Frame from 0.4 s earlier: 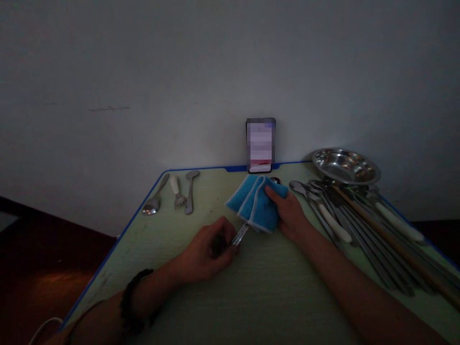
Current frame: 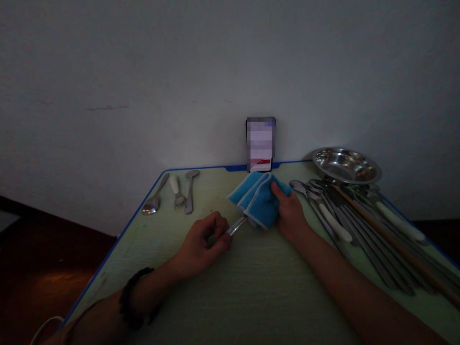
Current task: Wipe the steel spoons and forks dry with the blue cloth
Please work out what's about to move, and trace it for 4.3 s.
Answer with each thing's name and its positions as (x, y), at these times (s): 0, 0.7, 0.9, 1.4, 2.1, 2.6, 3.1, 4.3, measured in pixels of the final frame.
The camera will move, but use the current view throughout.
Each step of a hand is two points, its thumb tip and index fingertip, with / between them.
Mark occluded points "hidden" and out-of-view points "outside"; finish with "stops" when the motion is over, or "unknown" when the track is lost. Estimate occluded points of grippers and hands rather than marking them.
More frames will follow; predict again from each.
blue cloth: (259, 198) (259, 197) (259, 197) (260, 196) (254, 204) (260, 240) (261, 258) (289, 252)
long steel spoon: (243, 219) (245, 219) (246, 218) (248, 220) (252, 213) (261, 231) (253, 235) (261, 224)
left hand: (229, 234)/(215, 239) (239, 237)/(233, 237) (239, 235)/(234, 238) (234, 241)/(227, 258) (243, 242)/(238, 250) (220, 210)/(222, 220) (223, 211)/(225, 220) (228, 218)/(231, 221)
right hand: (272, 182)/(268, 183) (273, 182)/(270, 182) (272, 182)/(271, 182) (280, 179)/(275, 185) (266, 184)/(262, 188) (247, 215)/(251, 220) (238, 238)/(243, 237) (260, 232)/(265, 231)

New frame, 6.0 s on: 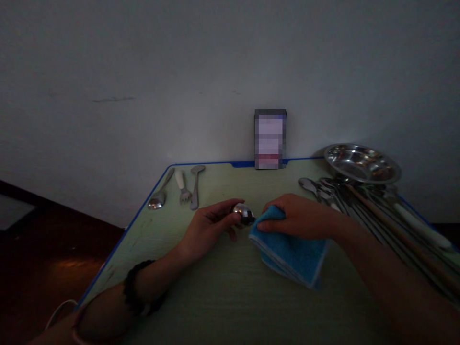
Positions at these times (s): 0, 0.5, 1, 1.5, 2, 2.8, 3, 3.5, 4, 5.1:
blue cloth: (290, 250) (295, 246) (316, 240) (311, 241) (315, 243) (300, 241) (296, 242) (284, 246) (283, 248) (261, 241)
long steel spoon: (272, 223) (265, 215) (260, 204) (264, 210) (268, 213) (272, 210) (275, 218) (270, 220) (266, 229) (270, 243)
left hand: (240, 216)/(246, 203) (232, 203)/(232, 194) (220, 198)/(218, 191) (229, 206)/(232, 199) (232, 216)/(232, 209) (236, 212)/(236, 195) (239, 217)/(242, 202) (236, 210)/(235, 197) (235, 211)/(236, 193) (234, 209)/(243, 199)
right hand: (258, 230)/(265, 228) (262, 223)/(272, 227) (286, 212)/(293, 215) (279, 218)/(282, 220) (280, 220)/(283, 217) (268, 218)/(274, 215) (265, 222)/(272, 219) (256, 221)/(267, 219) (268, 209)/(278, 221) (254, 213)/(259, 217)

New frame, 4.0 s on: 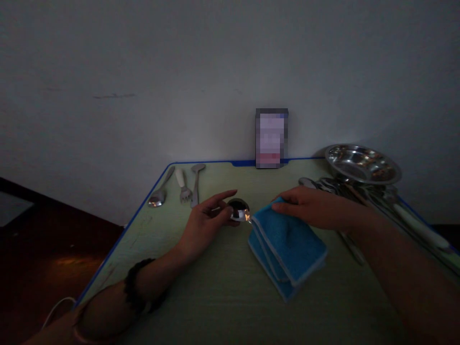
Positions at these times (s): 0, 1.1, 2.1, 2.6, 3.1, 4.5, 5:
blue cloth: (285, 246) (262, 239) (267, 185) (273, 186) (267, 189) (259, 200) (253, 205)
long steel spoon: (267, 227) (272, 241) (254, 218) (258, 200) (247, 174) (290, 171) (334, 180)
left hand: (236, 209)/(237, 191) (235, 207)/(244, 197) (247, 249)/(231, 268) (255, 203)/(247, 223) (244, 190)/(244, 206) (270, 214)/(272, 204) (250, 216)/(256, 197)
right hand: (269, 207)/(279, 219) (255, 211)/(260, 216) (283, 168)/(283, 169) (294, 170)/(292, 174) (280, 178)/(283, 169) (293, 166)/(281, 176) (322, 172)/(323, 183)

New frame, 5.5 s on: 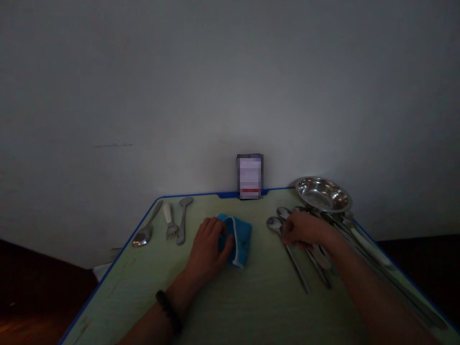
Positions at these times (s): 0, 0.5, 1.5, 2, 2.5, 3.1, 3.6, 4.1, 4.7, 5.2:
blue cloth: (235, 238) (235, 238) (222, 236) (282, 250) (252, 227) (241, 234) (234, 236) (240, 233) (236, 223) (234, 221)
long steel spoon: (287, 249) (297, 246) (289, 244) stops
round steel soup spoon: (183, 220) (183, 220) (187, 221) (211, 225) (228, 250) (217, 238) (218, 238) (221, 248) (230, 248) (230, 244)
left hand: (230, 235)/(227, 238) (233, 233)/(231, 236) (188, 213)/(188, 211) (215, 213)/(215, 222) (236, 237)/(235, 249) (224, 229)/(224, 235) (224, 228)/(224, 235) (230, 235)/(224, 252) (235, 253)/(234, 262) (233, 248)/(231, 263)
right hand: (286, 240)/(293, 244) (285, 232)/(295, 240) (241, 240)/(231, 225) (273, 203)/(266, 199) (261, 209)/(249, 209) (269, 207)/(238, 214) (244, 223)/(240, 222) (254, 213)/(243, 219) (250, 216)/(248, 212) (247, 218)/(248, 211)

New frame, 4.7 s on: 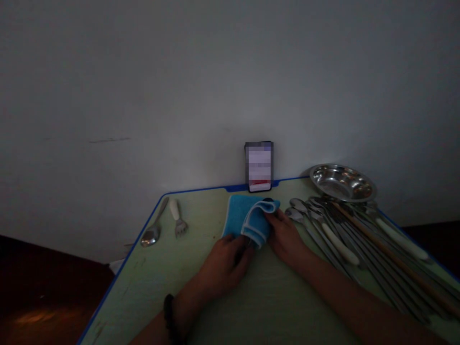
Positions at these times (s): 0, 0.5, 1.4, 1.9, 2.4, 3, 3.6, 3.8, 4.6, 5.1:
blue cloth: (250, 218) (248, 216) (252, 212) (256, 217) (253, 218) (260, 210) (260, 218) (256, 223) (272, 265) (285, 277)
round steel soup spoon: (245, 245) (245, 241) (244, 234) (246, 235) (238, 231) (251, 231) (266, 236) (264, 219) (252, 227) (245, 234)
left hand: (250, 250)/(250, 259) (248, 245)/(247, 260) (244, 237)/(238, 256) (245, 240)/(237, 260) (236, 228)/(233, 248) (238, 238)/(242, 235) (264, 268)/(249, 231) (257, 252)/(240, 223) (223, 224)/(226, 212) (218, 218)/(218, 208)
right hand: (264, 209)/(262, 205) (261, 212)/(262, 204) (266, 208)/(267, 201) (269, 202)/(265, 201) (264, 211)/(265, 202) (275, 200)/(272, 196) (269, 202)/(265, 204) (265, 207)/(262, 209) (253, 235)/(253, 239) (257, 248)/(262, 255)

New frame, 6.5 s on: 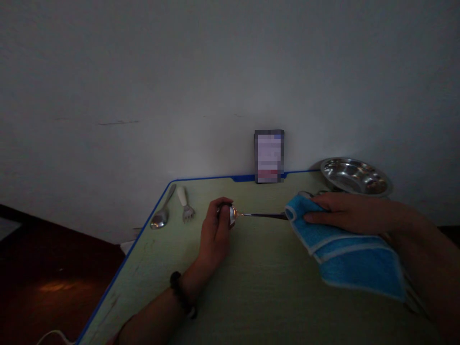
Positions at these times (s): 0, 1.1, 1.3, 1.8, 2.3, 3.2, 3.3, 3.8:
blue cloth: (347, 252) (296, 280) (300, 267) (306, 252) (277, 221) (269, 215) stops
round steel soup spoon: (260, 215) (266, 234) (267, 238) (272, 221) (275, 196) (278, 204) (277, 204) (274, 204)
right hand: (304, 219)/(308, 226) (267, 251)/(279, 259) (266, 242)/(272, 249) (272, 222)/(274, 231) (279, 184)/(276, 199) (290, 191)/(281, 192) (287, 192)/(279, 193) (283, 191)/(274, 196)

